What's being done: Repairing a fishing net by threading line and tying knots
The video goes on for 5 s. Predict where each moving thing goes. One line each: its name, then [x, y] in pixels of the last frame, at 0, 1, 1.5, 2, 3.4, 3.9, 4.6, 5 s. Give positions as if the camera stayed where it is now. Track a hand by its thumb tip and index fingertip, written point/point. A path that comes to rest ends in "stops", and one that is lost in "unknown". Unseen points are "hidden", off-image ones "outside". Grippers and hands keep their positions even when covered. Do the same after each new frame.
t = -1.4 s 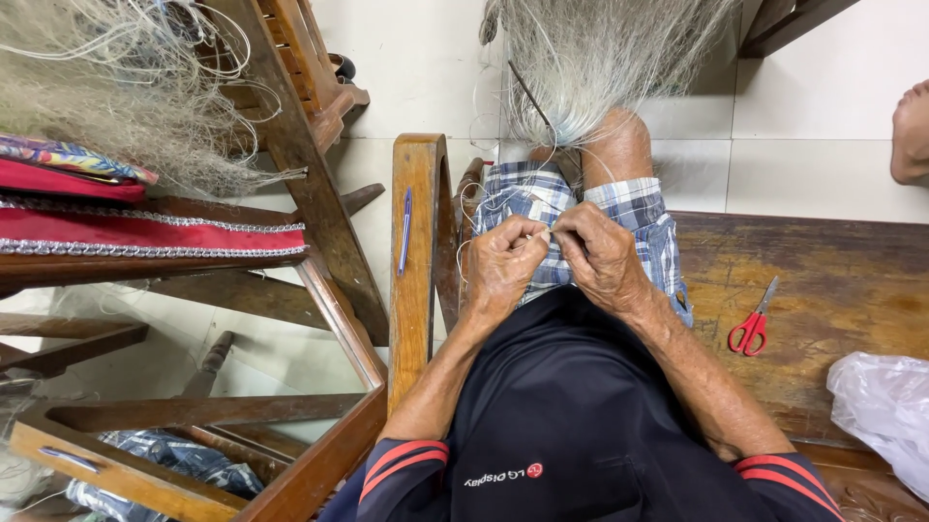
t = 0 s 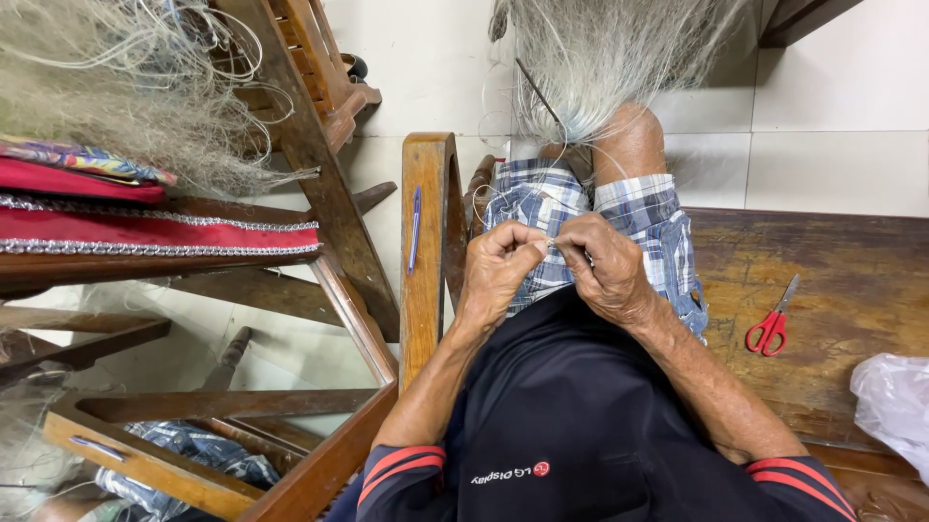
thin pale nylon line: [552, 241] [550, 238] [546, 238] [546, 232] [583, 204] [601, 201] [612, 213] [649, 197]
pale green netting needle: hidden hidden hidden hidden [583, 188] [583, 188] [622, 165] [632, 154]
left hand: [544, 244]/[545, 239] [543, 244]/[542, 237] [542, 241]/[539, 234] [549, 231]/[546, 232] [578, 201]/[580, 201] [589, 193]/[596, 192] [584, 187]/[582, 227] [597, 173]/[581, 198]
right hand: [560, 240]/[554, 241] [558, 232]/[557, 234] [552, 234]/[553, 225] [551, 228]/[551, 225] [601, 203]/[593, 191] [619, 203]/[609, 207] [660, 221]/[649, 235] [691, 210]/[686, 239]

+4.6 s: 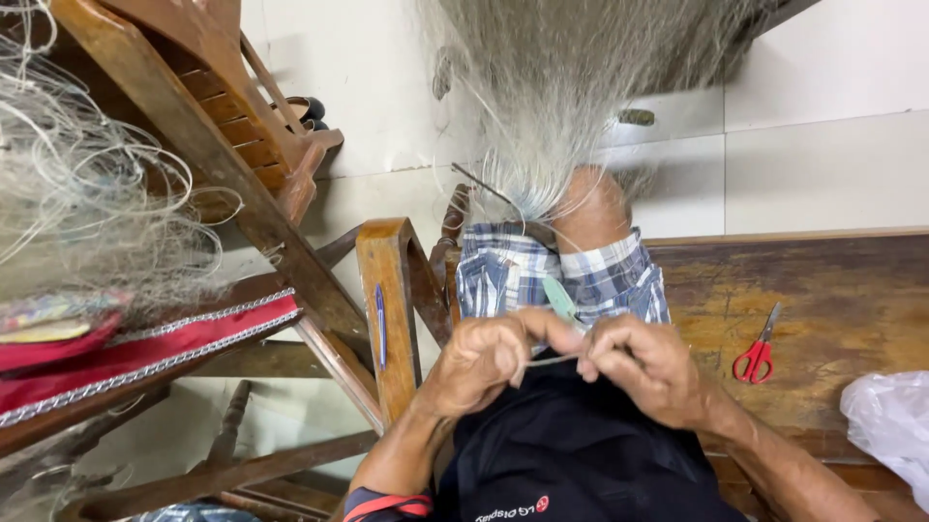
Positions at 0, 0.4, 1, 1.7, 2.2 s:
thin pale nylon line: [552, 360] [578, 377] [582, 362] [609, 365] [613, 414]
pale green netting needle: [559, 300] [560, 315] [580, 304] [586, 306] [585, 339]
left hand: [511, 362]/[520, 387] [517, 368]/[507, 380] [551, 331]/[510, 356] [577, 421]/[545, 434] [562, 442]/[593, 442]
right hand: [604, 356]/[597, 364] [620, 398]/[624, 407] [625, 395]/[618, 400] [648, 378]/[624, 367] [654, 424]/[632, 413]

